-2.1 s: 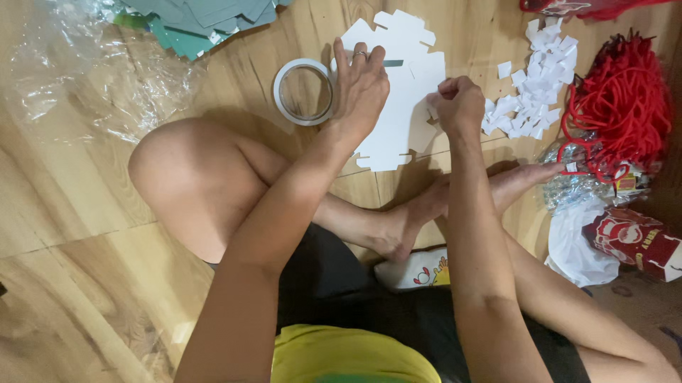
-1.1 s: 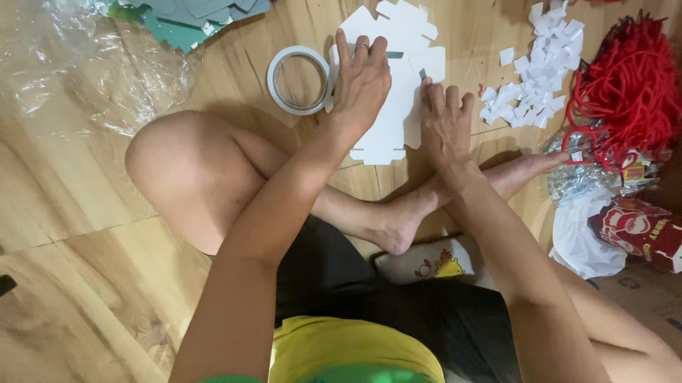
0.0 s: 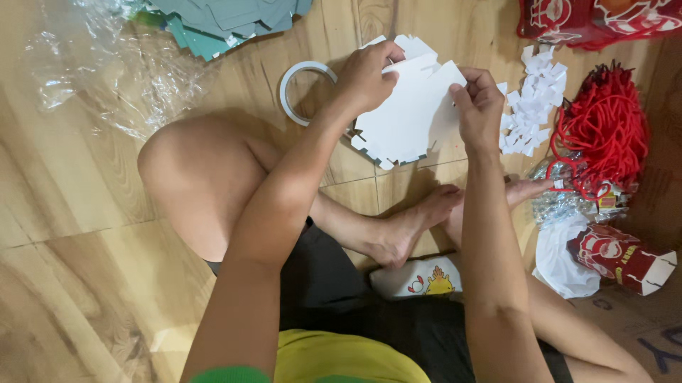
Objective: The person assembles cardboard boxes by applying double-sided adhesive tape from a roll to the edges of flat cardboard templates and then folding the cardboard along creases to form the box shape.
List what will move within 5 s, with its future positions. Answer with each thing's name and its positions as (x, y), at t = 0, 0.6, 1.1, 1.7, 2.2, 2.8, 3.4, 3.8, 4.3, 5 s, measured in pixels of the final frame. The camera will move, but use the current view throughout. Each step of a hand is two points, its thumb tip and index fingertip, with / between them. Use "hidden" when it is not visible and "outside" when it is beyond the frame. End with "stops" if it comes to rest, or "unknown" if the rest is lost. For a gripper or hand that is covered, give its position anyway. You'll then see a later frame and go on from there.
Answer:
white double-sided tape roll: (309, 94) (309, 94) (309, 94) (309, 94) (309, 94) (309, 94) (332, 71) (409, 67) (419, 83) (417, 87)
white cardboard template with folded green tabs: (405, 113) (381, 150) (394, 136) (380, 147) (380, 147) (395, 149) (395, 135) stops
left hand: (388, 72)/(400, 63) (403, 99)/(405, 101) (399, 83)/(400, 88) (404, 96)/(405, 102) (414, 96)/(392, 107) (400, 80)/(403, 59) (355, 97)/(344, 98) (411, 106)/(420, 98) (411, 117)/(437, 106) (412, 110)/(428, 122)
right hand: (455, 87)/(455, 76) (413, 107)/(409, 101) (460, 102)/(464, 90) (423, 103)/(422, 107) (415, 113)/(409, 114) (413, 90)/(424, 104) (404, 104)/(409, 76) (426, 97)/(440, 68) (466, 88)/(459, 52) (408, 115)/(422, 100)

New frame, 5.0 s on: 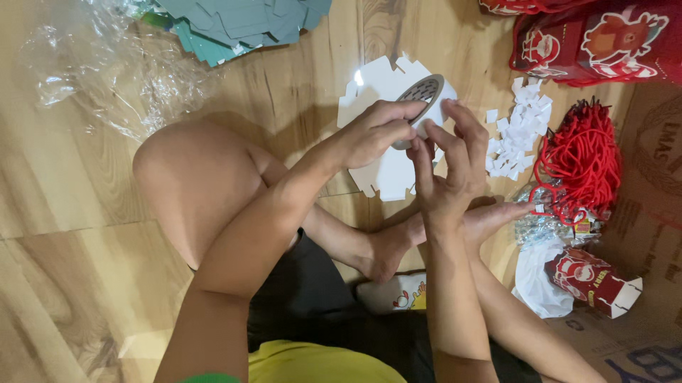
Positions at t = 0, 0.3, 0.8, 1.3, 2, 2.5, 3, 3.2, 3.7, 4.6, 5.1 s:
white double-sided tape roll: (422, 110) (423, 102) (418, 106) (411, 108) (377, 72) (322, 97) (322, 97) (322, 97) (322, 97) (322, 97) (324, 83)
white cardboard template with folded green tabs: (392, 153) (392, 153) (392, 153) (392, 153) (392, 153) (400, 147) (412, 145) (410, 147) (410, 147) (417, 148) (402, 146)
small white tape piece: hidden hidden hidden hidden (464, 115) (414, 119) (403, 107) (403, 108) (404, 107) (404, 109) (405, 102)
left hand: (416, 132)/(430, 143) (421, 134)/(441, 144) (416, 140)/(428, 147) (407, 137)/(420, 140) (376, 107)/(367, 102) (386, 112)/(397, 107) (382, 126)/(390, 123) (382, 129)/(394, 115) (381, 131)/(384, 130) (397, 114)/(395, 115) (322, 111)/(329, 108)
right hand: (412, 136)/(426, 123) (422, 130)/(450, 125) (422, 135)/(437, 143) (420, 130)/(423, 125) (475, 119)/(473, 121) (416, 123)/(425, 123) (409, 110)/(414, 107) (408, 110)/(411, 112) (412, 111)/(417, 116) (411, 110)/(417, 124) (434, 135)/(429, 132)

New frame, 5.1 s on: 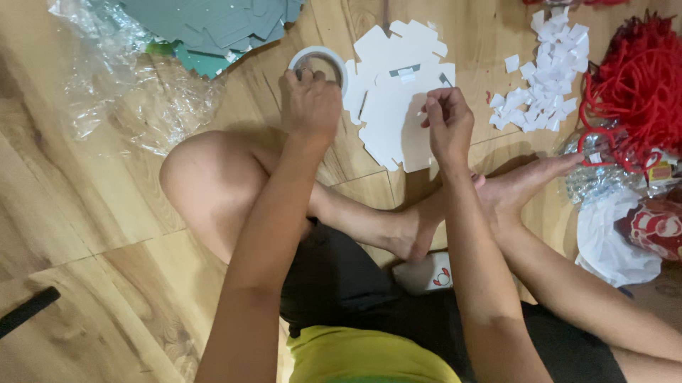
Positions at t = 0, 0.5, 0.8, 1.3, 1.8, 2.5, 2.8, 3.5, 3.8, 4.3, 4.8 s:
white double-sided tape roll: (318, 74) (379, 64) (380, 68) (384, 71) (385, 65) (379, 71) (373, 72) (296, 87) stops
small white tape piece: hidden hidden hidden hidden hidden hidden (375, 84) (371, 105) stops
left hand: (321, 103)/(328, 98) (389, 93)/(394, 85) (384, 93)/(394, 95) (388, 95)/(401, 98) (394, 95)/(398, 96) (390, 96)/(399, 92) (373, 84)/(370, 102) (347, 136)/(351, 124) (355, 140)/(355, 123) (356, 140)/(354, 130) (358, 139)/(357, 119)
right hand: (435, 101)/(429, 99) (405, 86)/(408, 55) (391, 93)/(417, 59) (391, 95)/(423, 65) (393, 91)/(422, 49) (398, 89)/(405, 68) (401, 86)/(400, 88) (381, 103)/(383, 104) (379, 104)/(378, 104) stops

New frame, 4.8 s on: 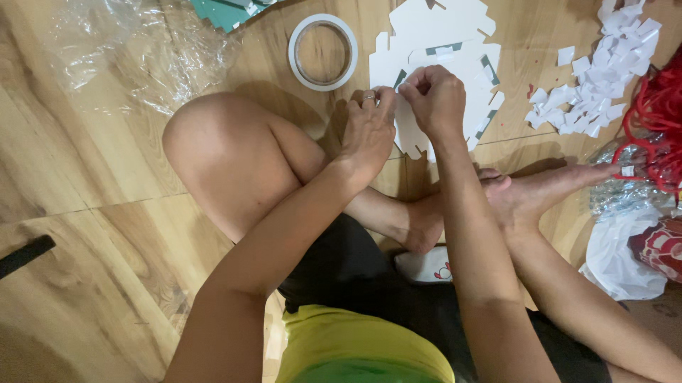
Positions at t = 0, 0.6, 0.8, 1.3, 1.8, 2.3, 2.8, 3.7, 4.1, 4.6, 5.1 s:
white double-sided tape roll: (323, 52) (323, 52) (323, 52) (323, 52) (318, 47) (471, 99) (438, 83) (442, 98) (405, 76) (357, 52) (357, 52)
white cardboard template with folded green tabs: (448, 101) (445, 102) (446, 103) (444, 107) (439, 115) (439, 115) (439, 115) (439, 115) (439, 115) (447, 107) (455, 106)
small white tape piece: (404, 84) (421, 92) (420, 99) (425, 120) stops
small white tape piece: hidden hidden hidden hidden hidden hidden hidden (457, 122) (468, 117) (415, 95) (410, 90)
left hand: (382, 120)/(384, 98) (382, 126)/(382, 113) (389, 125)/(392, 89) (383, 117)/(384, 111) (326, 76)/(332, 75) (447, 134)/(469, 115) (444, 119)/(468, 94) (437, 127)/(463, 131) (399, 88)/(394, 100) (385, 98)/(387, 102) (385, 126)/(402, 106)
right hand: (407, 88)/(410, 91) (392, 89)/(420, 82) (392, 85)/(435, 79) (421, 85)/(422, 92) (464, 98)/(457, 104) (483, 111)/(501, 61) (466, 116)/(461, 94) (457, 125)/(461, 127) (486, 121)/(484, 118) (400, 128)/(426, 102) (407, 116)/(428, 89)

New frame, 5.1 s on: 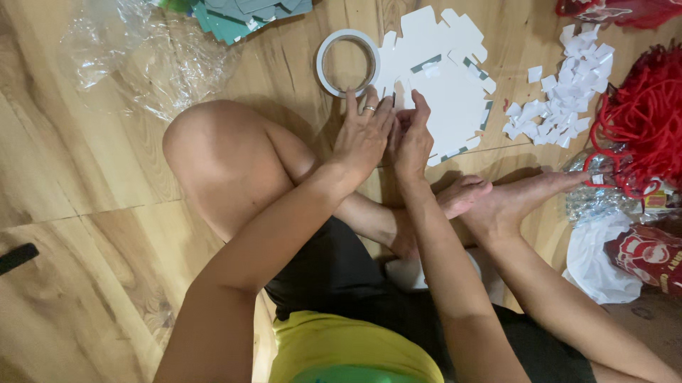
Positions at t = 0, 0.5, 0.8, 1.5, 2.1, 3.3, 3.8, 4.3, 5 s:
white double-sided tape roll: (347, 64) (347, 64) (347, 64) (347, 64) (347, 64) (424, 69) (427, 73) (447, 82) (425, 77)
left hand: (377, 129)/(392, 111) (385, 136)/(395, 111) (392, 137)/(396, 111) (385, 139)/(387, 126) (392, 127)/(392, 112) (429, 101)/(443, 83) (425, 101)/(450, 83) (422, 105)/(440, 111) (433, 98)/(425, 113)
right hand: (398, 120)/(416, 94) (418, 108)/(420, 103) (411, 103)/(413, 105) (403, 108)/(412, 103) (411, 115)/(418, 106) (441, 99)/(445, 74) (434, 108)/(435, 99) (477, 80)/(478, 50) (446, 104)/(463, 93)

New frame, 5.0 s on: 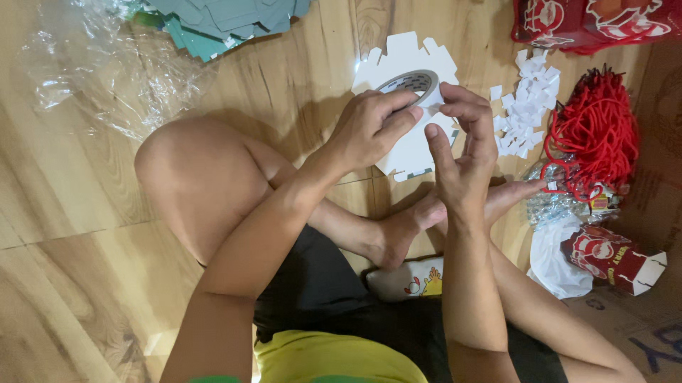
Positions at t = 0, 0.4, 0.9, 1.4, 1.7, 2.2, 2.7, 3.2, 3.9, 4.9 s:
white double-sided tape roll: (407, 96) (403, 103) (387, 95) (320, 99) stops
white cardboard template with folded green tabs: (413, 130) (413, 130) (413, 130) (415, 123) (429, 111) (428, 102) (429, 101) (429, 102) (432, 103) (419, 93)
flat white tabbed cardboard template: (406, 83) (406, 83) (406, 83) (406, 83) (406, 83) (406, 83) (406, 83) (406, 83) (425, 78) outside
small white tape piece: hidden (421, 117) (464, 114) (379, 141) (396, 100) (396, 109) (393, 105) (394, 112) hidden hidden
left hand: (415, 115)/(407, 128) (412, 123)/(401, 138) (377, 91)/(374, 116) (367, 98)/(359, 105) (368, 126)/(380, 111) (376, 137)/(381, 119) (368, 138)/(385, 126) (373, 139)/(386, 127) (388, 96)/(389, 97) outside
right hand: (428, 121)/(443, 111) (420, 121)/(427, 117) (477, 114)/(483, 117) (382, 158)/(386, 137) (388, 118)/(405, 100) (402, 111)/(404, 111) (398, 110)/(398, 111) (391, 110)/(416, 84) (400, 105)/(413, 99) (371, 120)/(388, 101)

